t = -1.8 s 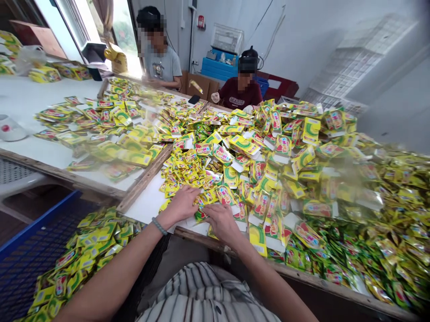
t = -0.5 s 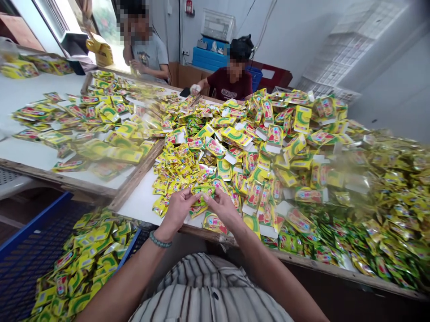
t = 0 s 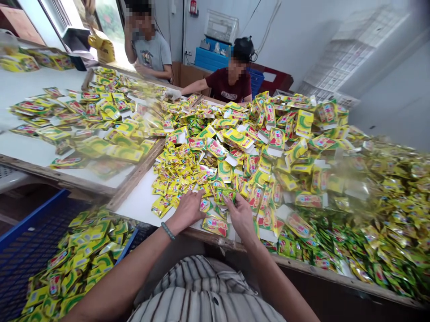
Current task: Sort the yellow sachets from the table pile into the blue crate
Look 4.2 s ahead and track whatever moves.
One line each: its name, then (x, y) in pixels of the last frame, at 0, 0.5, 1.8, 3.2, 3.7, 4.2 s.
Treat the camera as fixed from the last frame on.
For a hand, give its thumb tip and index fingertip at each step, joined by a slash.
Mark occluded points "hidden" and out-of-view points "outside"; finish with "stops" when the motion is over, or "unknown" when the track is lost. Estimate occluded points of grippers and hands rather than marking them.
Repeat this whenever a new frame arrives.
yellow printed carton: (204, 206) (199, 205) (200, 218) (203, 224) (203, 227) (201, 229)
small green and yellow sachets: (226, 194) (227, 196) (220, 198) (218, 204) stops
left hand: (204, 212)/(204, 193) (201, 197)/(198, 185) (207, 209)/(202, 208) (213, 227)/(211, 213) (212, 231)/(210, 210) (213, 232)/(213, 219)
right hand: (225, 196)/(224, 195) (227, 200)/(224, 196) (218, 198)/(219, 202) (220, 200)/(223, 201) (216, 209)/(220, 209) (217, 210)/(224, 210)

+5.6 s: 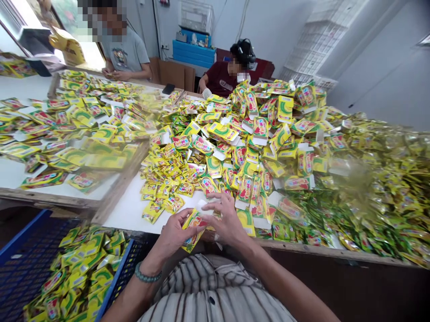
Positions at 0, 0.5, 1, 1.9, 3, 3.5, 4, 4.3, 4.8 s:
small green and yellow sachets: hidden hidden hidden hidden hidden (157, 197) (188, 200) (200, 198) (234, 200)
bunch of green sachets: hidden hidden (313, 214) (305, 213) (195, 186) (190, 197) (198, 195) hidden hidden
right hand: (198, 218)/(198, 216) (203, 215)/(203, 201) (299, 222)/(308, 213) (290, 217)/(305, 207) (202, 186)/(196, 184) (187, 179)/(186, 179) (195, 196)/(201, 193) (204, 196)/(212, 198) (230, 201)/(229, 201)

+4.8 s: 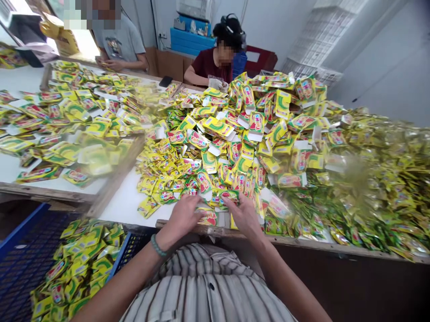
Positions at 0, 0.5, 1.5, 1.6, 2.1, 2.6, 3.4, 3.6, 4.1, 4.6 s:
yellow printed carton: (207, 217) (207, 217) (188, 206) (187, 206) (189, 211) (188, 212) (93, 157) stops
small green and yellow sachets: (228, 196) (226, 194) (210, 191) (208, 191) (207, 193) hidden hidden hidden hidden hidden
small green and yellow sachets: hidden hidden hidden hidden hidden hidden hidden (155, 187) (165, 191) (190, 196)
left hand: (208, 213)/(206, 204) (203, 215)/(203, 206) (188, 202)/(186, 196) (190, 205)/(188, 197) (195, 215)/(195, 200) (192, 211)/(193, 197) (120, 160)/(99, 152) (158, 185)/(148, 187) (169, 190)/(165, 188) (188, 197)/(186, 199)
right hand: (223, 197)/(223, 196) (224, 194)/(224, 192) (206, 194)/(207, 195) (205, 193)/(207, 194) (201, 194)/(205, 192) (204, 196)/(202, 198) (187, 175)/(186, 174) (188, 172)/(188, 174) (188, 189)/(190, 187) (195, 194)/(197, 189)

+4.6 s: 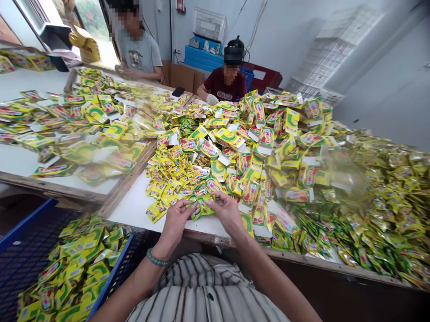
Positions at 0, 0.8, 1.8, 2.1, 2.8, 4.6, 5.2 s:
yellow printed carton: hidden hidden (214, 188) (215, 190) (204, 200) hidden hidden
small green and yellow sachets: (200, 202) (165, 208) (203, 213) (236, 211) (226, 188) hidden hidden
heap of yellow cartons: (84, 136) (84, 136) (84, 136) (84, 136) (84, 136) (91, 144) (93, 128)
left hand: (198, 203)/(195, 206) (165, 204)/(160, 204) (205, 212)/(199, 210) (212, 201)/(219, 187) (205, 196)/(203, 195) (134, 168)/(99, 162) (129, 141)/(93, 135)
right hand: (205, 201)/(206, 196) (189, 192)/(192, 192) (200, 217)/(206, 206) (229, 213)/(229, 210) (227, 191)/(223, 185) unknown

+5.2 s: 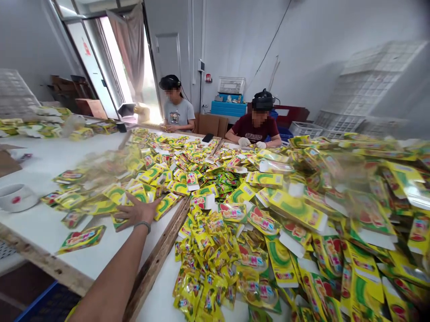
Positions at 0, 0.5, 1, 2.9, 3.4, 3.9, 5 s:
yellow printed carton: (259, 292) (259, 292) (259, 292) (259, 292) (262, 302) hidden outside
heap of yellow cartons: (131, 186) (132, 193) (136, 212) stops

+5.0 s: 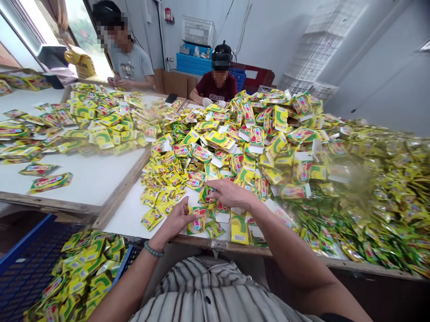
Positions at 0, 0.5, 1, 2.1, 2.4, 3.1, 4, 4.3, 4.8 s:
yellow printed carton: (197, 220) (198, 221) (200, 223) (173, 200) (28, 169) stops
small green and yellow sachets: (208, 193) (206, 196) (203, 202) hidden hidden hidden hidden hidden hidden
small green sachet: hidden hidden hidden (198, 210) (198, 210) (196, 206) (196, 208) (194, 201) (206, 202)
small yellow sachet: hidden hidden hidden hidden hidden hidden (156, 197) (153, 193) (192, 205)
left hand: (204, 215)/(203, 198) (204, 219)/(203, 207) (206, 221)/(206, 210) (174, 199)/(170, 189) (138, 180)/(128, 173) (170, 204)/(163, 203) (166, 204)/(166, 203) (151, 191)/(152, 190) (196, 209)/(188, 210)
right hand: (208, 194)/(206, 195) (205, 196)/(204, 196) (206, 200)/(203, 202) (195, 192)/(193, 191) (196, 213)/(195, 201) (197, 204)/(200, 205) (195, 208)/(196, 210) (190, 202)/(193, 204) (199, 203)/(202, 200)

